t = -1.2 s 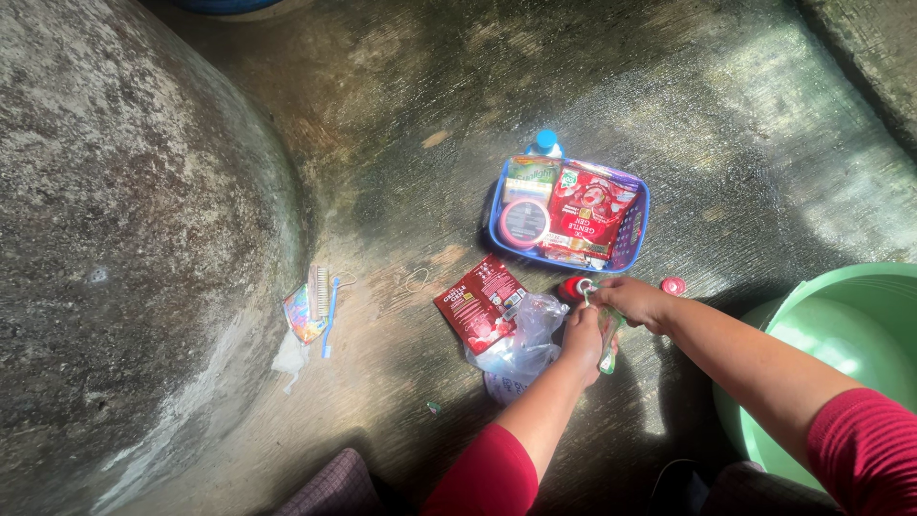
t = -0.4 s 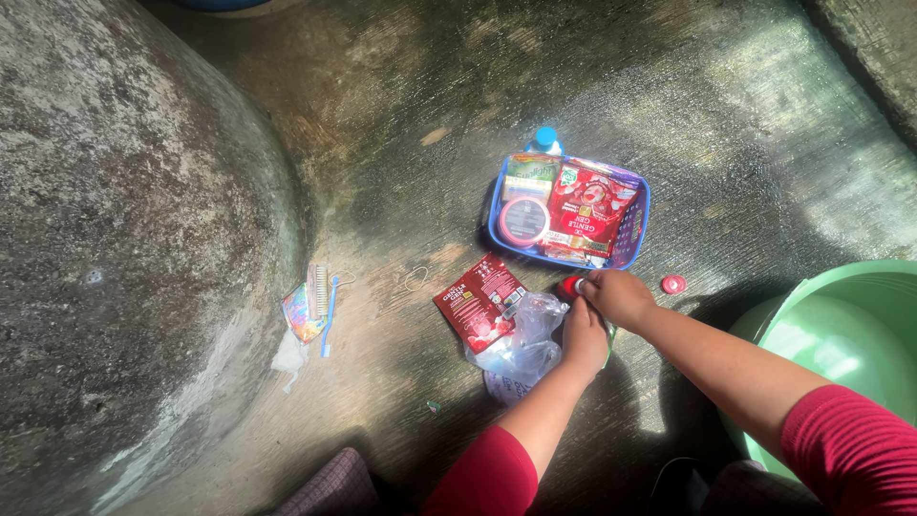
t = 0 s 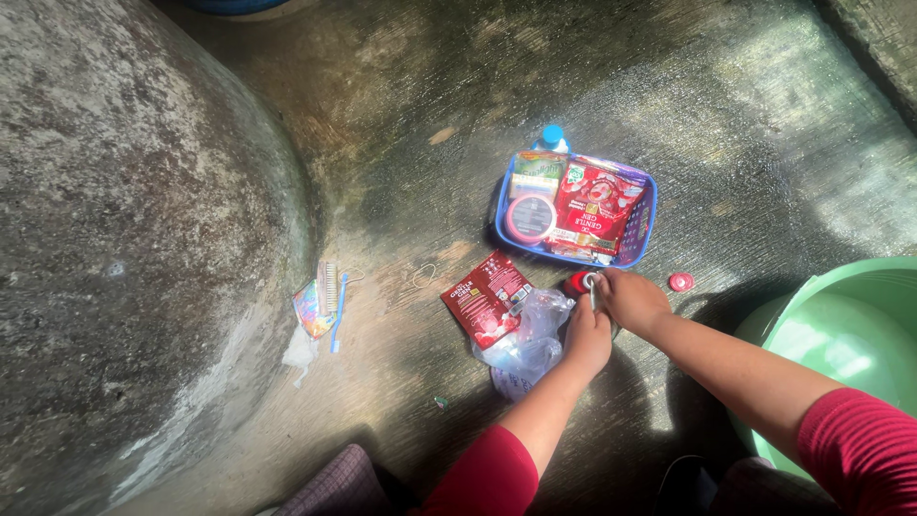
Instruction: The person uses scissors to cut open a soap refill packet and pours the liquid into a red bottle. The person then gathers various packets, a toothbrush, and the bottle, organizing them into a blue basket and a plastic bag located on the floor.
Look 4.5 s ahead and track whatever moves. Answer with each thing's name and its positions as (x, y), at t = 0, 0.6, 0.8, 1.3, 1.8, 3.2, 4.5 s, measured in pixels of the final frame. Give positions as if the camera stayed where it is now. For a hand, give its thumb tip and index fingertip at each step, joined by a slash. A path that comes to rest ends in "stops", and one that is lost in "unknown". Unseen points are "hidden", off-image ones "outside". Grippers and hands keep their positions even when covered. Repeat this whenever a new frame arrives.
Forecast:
green and white soap refill packet: (608, 324) (536, 268) (442, 274) (411, 288) (411, 288) (411, 288) hidden
clear plastic bag: (529, 338) (529, 338) (529, 338) (529, 338) (540, 340) (573, 355) (431, 342)
left hand: (600, 310)/(591, 292) (522, 285)/(519, 258) (438, 293)/(429, 277) (500, 312)/(498, 300) (501, 336)/(505, 333) (534, 365)/(532, 335) (648, 394)/(645, 370)
right hand: (597, 277)/(605, 283) (563, 252)/(582, 242) (535, 267)/(545, 264) (549, 312)/(546, 280) (596, 362)/(585, 349) (564, 363)/(565, 358) (648, 352)/(645, 339)

